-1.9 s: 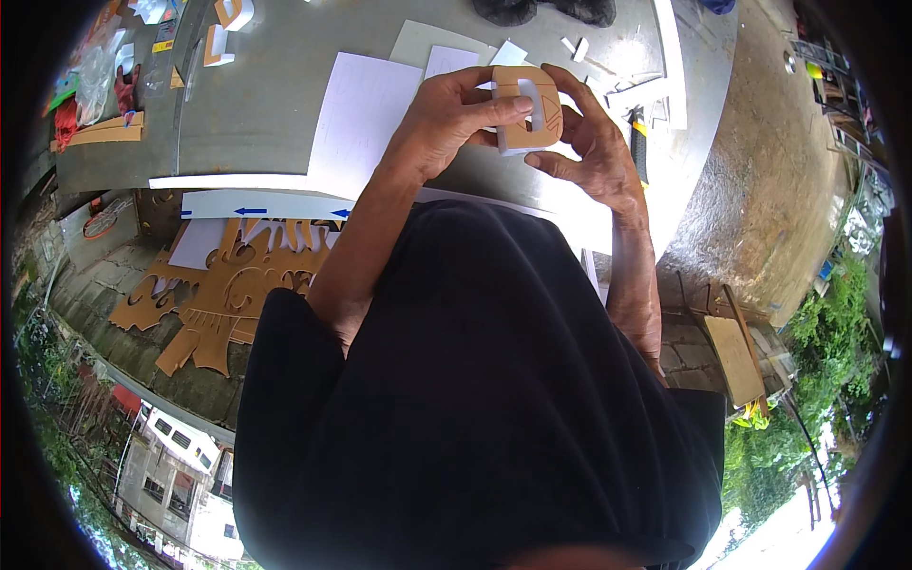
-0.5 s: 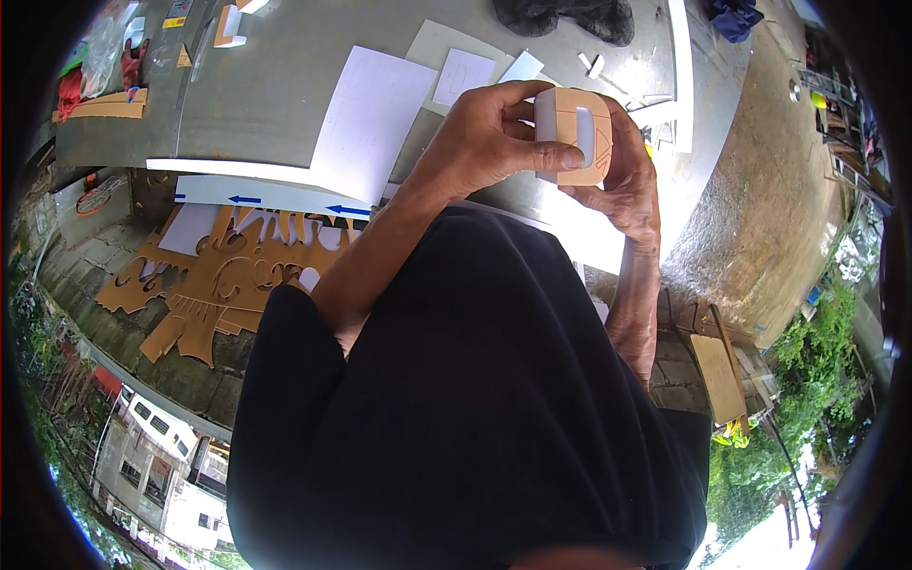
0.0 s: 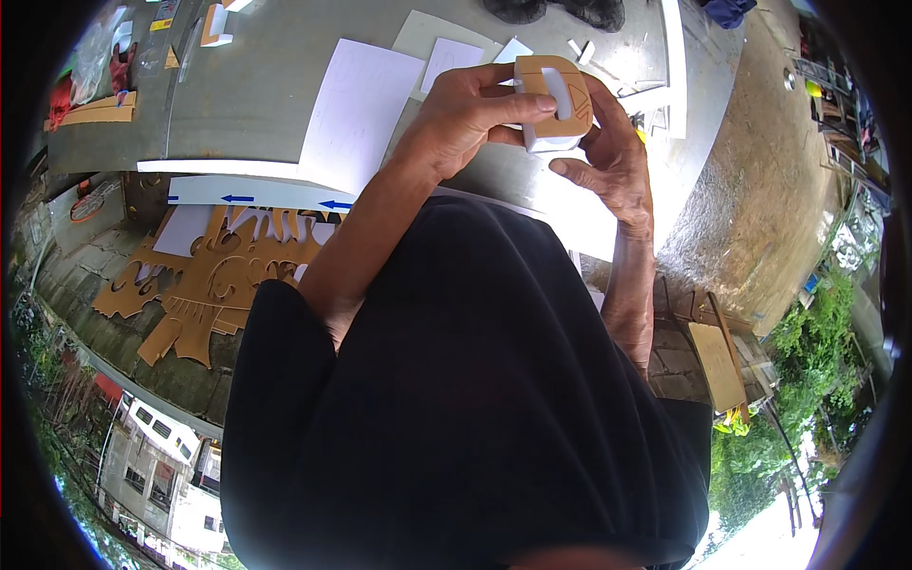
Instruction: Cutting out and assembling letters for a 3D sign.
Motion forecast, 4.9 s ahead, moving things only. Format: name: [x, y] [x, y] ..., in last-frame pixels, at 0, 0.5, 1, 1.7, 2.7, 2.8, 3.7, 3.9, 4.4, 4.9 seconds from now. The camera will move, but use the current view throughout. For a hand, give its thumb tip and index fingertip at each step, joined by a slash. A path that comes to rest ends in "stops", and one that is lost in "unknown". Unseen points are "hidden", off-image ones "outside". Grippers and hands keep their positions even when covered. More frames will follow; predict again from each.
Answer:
3D letter D with brown face and white sides: [553, 103] [538, 102] [549, 121] [598, 153] [554, 138] [553, 136] [580, 132] [578, 142] [555, 146] [533, 127]
left hand: [552, 106]/[538, 85] [516, 100]/[529, 80] [539, 156]/[549, 74] [567, 126]/[577, 77] [533, 137]/[532, 99] [535, 137]/[533, 98] [573, 154]/[560, 69] [547, 106]/[562, 72] [523, 103]/[544, 82] [491, 91]/[513, 79]
right hand: [547, 170]/[575, 75] [539, 165]/[563, 86] [576, 210]/[595, 93] [628, 182]/[615, 123] [571, 140]/[568, 130] [568, 139]/[567, 129] [590, 163]/[592, 114] [609, 163]/[592, 122] [587, 150]/[561, 124] [564, 126]/[541, 129]

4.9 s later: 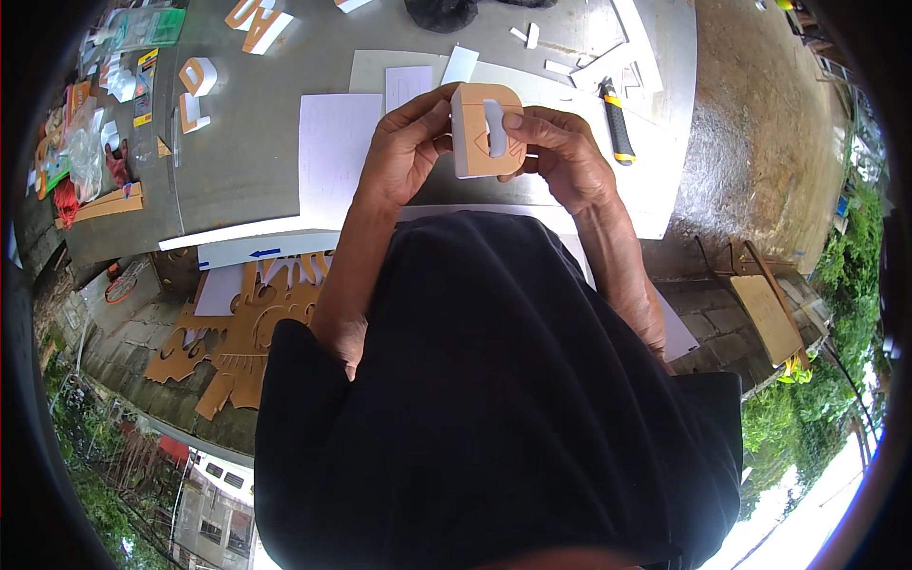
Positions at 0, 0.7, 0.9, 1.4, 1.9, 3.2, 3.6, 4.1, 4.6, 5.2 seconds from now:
3D letter D with brown face and white sides: [487, 130] [458, 119] [451, 112] [471, 112] [499, 147] [513, 190] [504, 190] stops
left hand: [439, 107]/[458, 89] [430, 102]/[444, 84] [422, 94]/[438, 80] [447, 94]/[458, 79] [485, 154]/[450, 57] [520, 195]/[477, 106] [514, 188]/[495, 152] [507, 184]/[492, 161] [505, 181]/[491, 162] unknown
right hand: [510, 121]/[497, 129] [538, 94]/[505, 94] [517, 126]/[501, 113] [483, 179]/[493, 83] [504, 194]/[516, 77] [510, 244]/[516, 137] [495, 237]/[512, 141] [497, 241]/[507, 147] stops

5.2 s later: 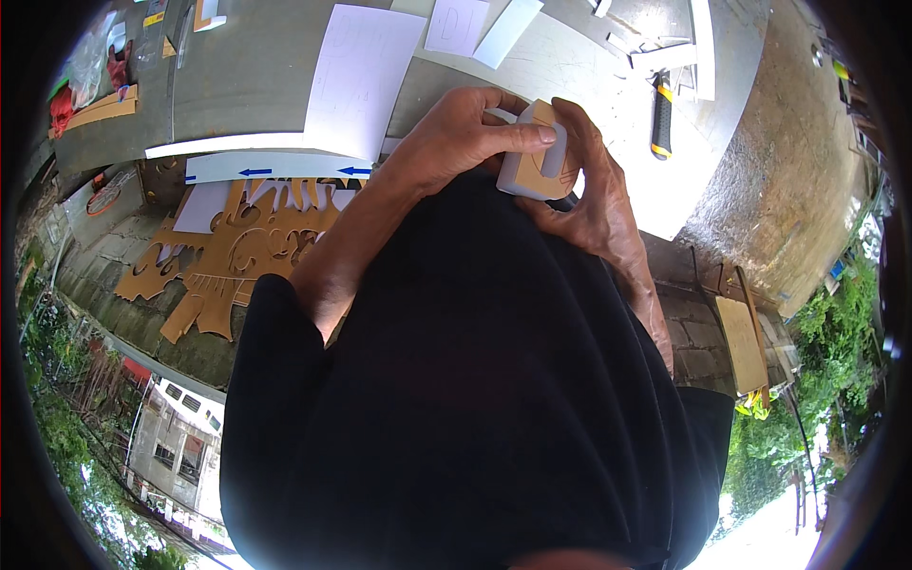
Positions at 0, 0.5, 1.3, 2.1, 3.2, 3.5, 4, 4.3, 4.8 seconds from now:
3D letter D with brown face and white sides: [539, 150] [538, 151] [558, 168] [546, 147] [543, 106] [547, 110] [598, 135] [593, 142] [584, 139]
right hand: [521, 197]/[558, 104] [523, 200]/[555, 106] [528, 203]/[582, 113] [573, 246]/[604, 104] [606, 100]/[562, 97] [585, 108]/[558, 103] [621, 161]/[600, 104] [621, 167]/[594, 115] [605, 164]/[591, 107]

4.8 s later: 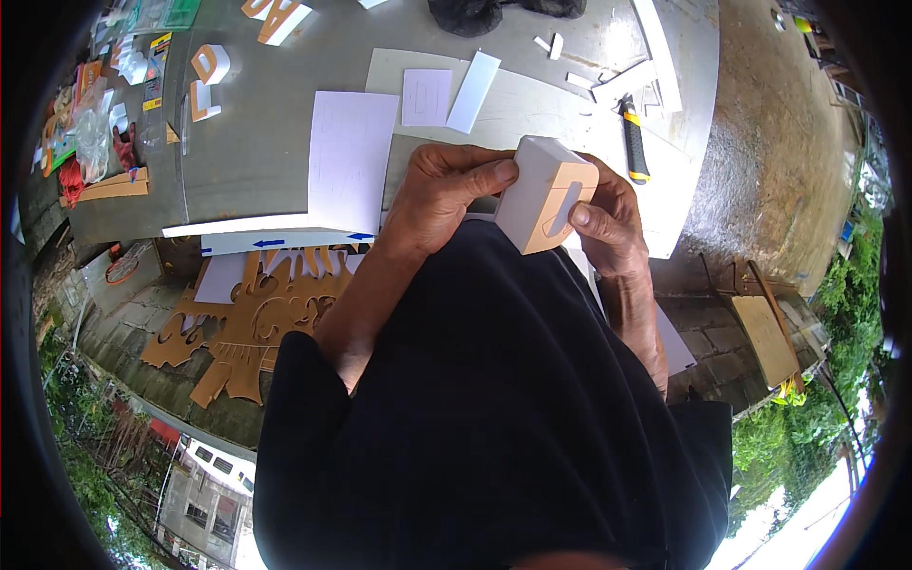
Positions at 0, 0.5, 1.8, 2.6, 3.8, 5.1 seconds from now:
3D letter D with brown face and white sides: [547, 194] [542, 185] [528, 180] [502, 165] [562, 155] [506, 172]
left hand: [503, 169]/[515, 154] [494, 171]/[500, 140] [515, 194]/[505, 135] [475, 158]/[490, 148] [519, 169]/[504, 112] [497, 184]/[497, 143]
right hand: [567, 215]/[554, 159] [561, 208]/[553, 160] [531, 200]/[549, 164] [542, 180]/[522, 185] [588, 181]/[563, 145] [519, 197]/[531, 164]

